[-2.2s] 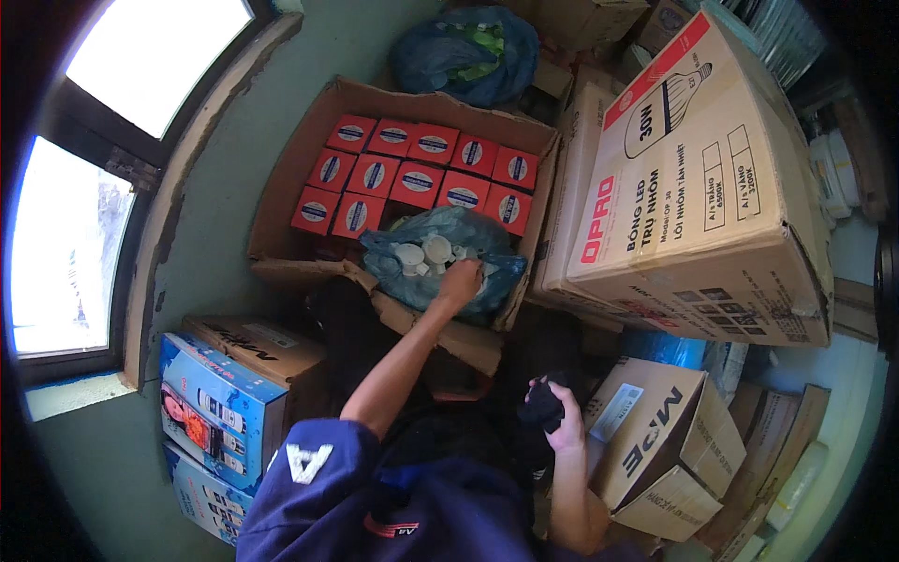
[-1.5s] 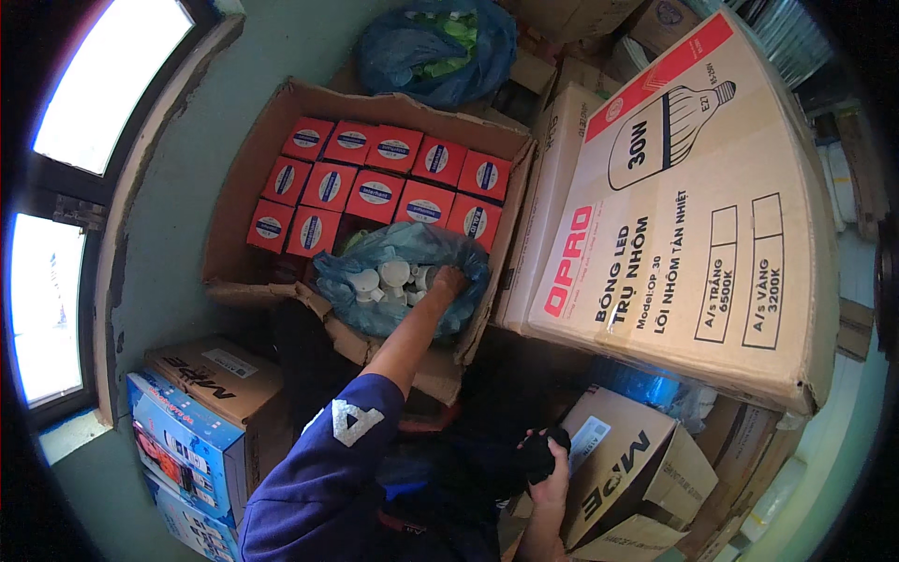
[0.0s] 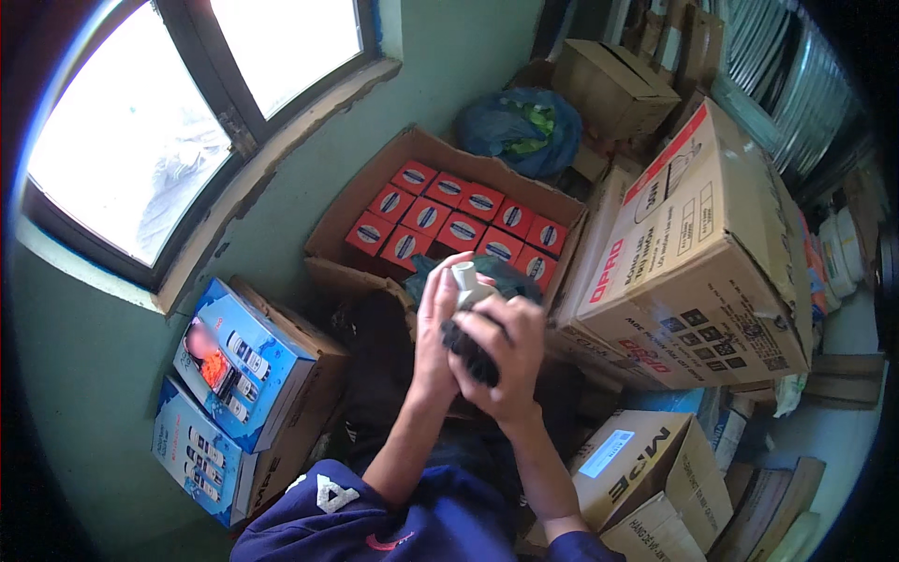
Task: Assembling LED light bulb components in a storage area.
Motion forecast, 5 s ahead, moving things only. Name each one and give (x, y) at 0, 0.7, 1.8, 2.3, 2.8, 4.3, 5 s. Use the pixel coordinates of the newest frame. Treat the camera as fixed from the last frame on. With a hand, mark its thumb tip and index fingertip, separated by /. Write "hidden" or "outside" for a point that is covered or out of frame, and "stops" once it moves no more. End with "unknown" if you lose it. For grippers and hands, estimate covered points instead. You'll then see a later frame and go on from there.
black cloth with a white band: (472, 354) (515, 351) (509, 355) (570, 341) (544, 360) (555, 343) (569, 342)
round white plastic fitting: (471, 288) (459, 329) (487, 297) (516, 349) (500, 334) (517, 343) (514, 320)
left hand: (446, 276)/(470, 258) (452, 285)/(469, 288) (494, 303)/(495, 278) (534, 350)/(524, 331) (515, 332)/(518, 320) (541, 346)/(537, 312) (523, 317)/(518, 290)
right hand: (455, 349)/(469, 313) (498, 334)/(501, 310) (490, 335)/(505, 313) (556, 322)/(562, 318) (547, 335)/(535, 330) (565, 326)/(536, 307) (563, 327)/(597, 322)

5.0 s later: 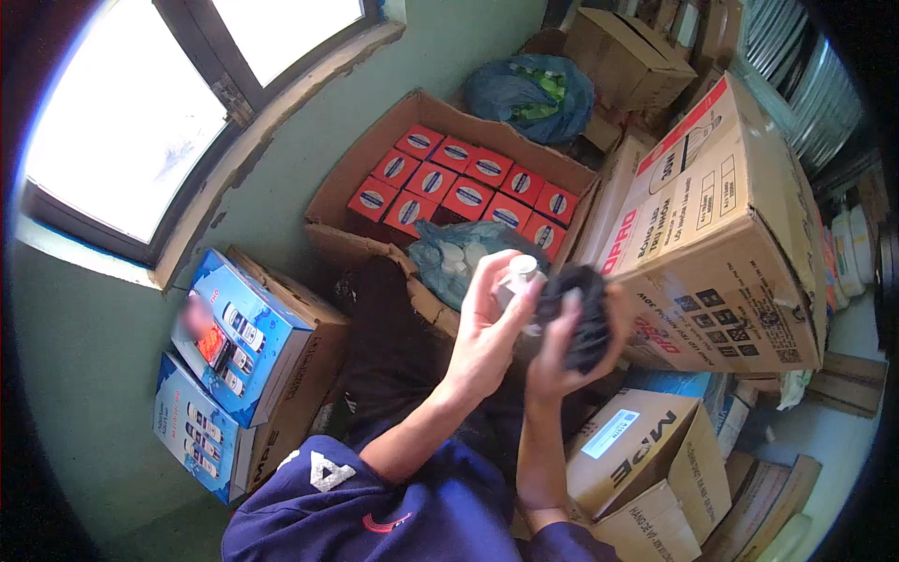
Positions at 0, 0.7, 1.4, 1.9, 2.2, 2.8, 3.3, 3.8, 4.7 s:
black cloth with a white band: (577, 316) (562, 282) (477, 284) (491, 308) (506, 315) (516, 352) (546, 346) (551, 331) (376, 254)
round white plastic fitting: (518, 289) (522, 328) (515, 298) (538, 302) (540, 318) (564, 344) (586, 368) (589, 329) hidden
left hand: (529, 287)/(524, 257) (501, 266)/(526, 303) (444, 243)/(490, 240) (467, 263)/(498, 292) (488, 270)/(514, 295) (537, 297)/(519, 306) (536, 283)/(546, 294) (540, 294)/(550, 306) (344, 234)/(367, 231)
right hand: (572, 299)/(608, 295) (586, 294)/(584, 262) (522, 325)/(531, 268) (501, 320)/(551, 289) (533, 329)/(556, 306) (498, 392)/(526, 338) (578, 395)/(615, 333) (587, 359)/(604, 317) (439, 239)/(450, 222)

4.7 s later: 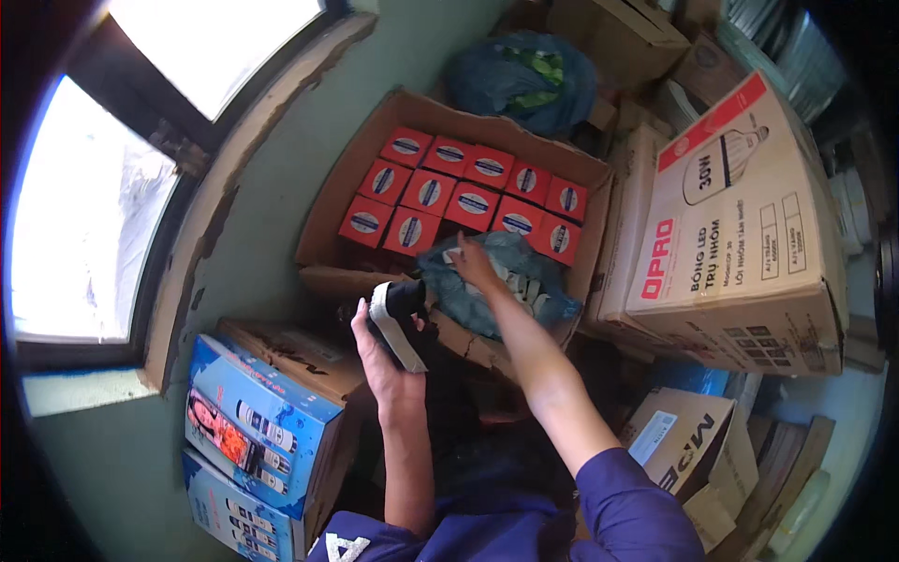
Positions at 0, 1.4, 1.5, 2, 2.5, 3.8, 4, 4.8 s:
black cloth with a white band: (400, 320) (611, 432) (609, 432) (611, 432) (614, 325) (604, 375) (574, 413) (620, 393)
round white plastic fitting: hidden hidden hidden hidden (562, 307) (533, 407) (506, 406) (558, 396)
left hand: (356, 303)/(384, 294) (511, 289)/(507, 283) (512, 284)/(508, 278) (516, 288)/(517, 269) (527, 294)/(562, 274) (552, 361)/(552, 351) (493, 341)/(532, 347) (536, 336)/(562, 355)
right hand: (448, 257)/(456, 236) (633, 433)/(616, 414) (633, 437)/(614, 418) (631, 438)/(619, 417) (600, 315)/(609, 296) (581, 371)/(592, 353) (561, 409)/(571, 393) (603, 382)/(600, 368)

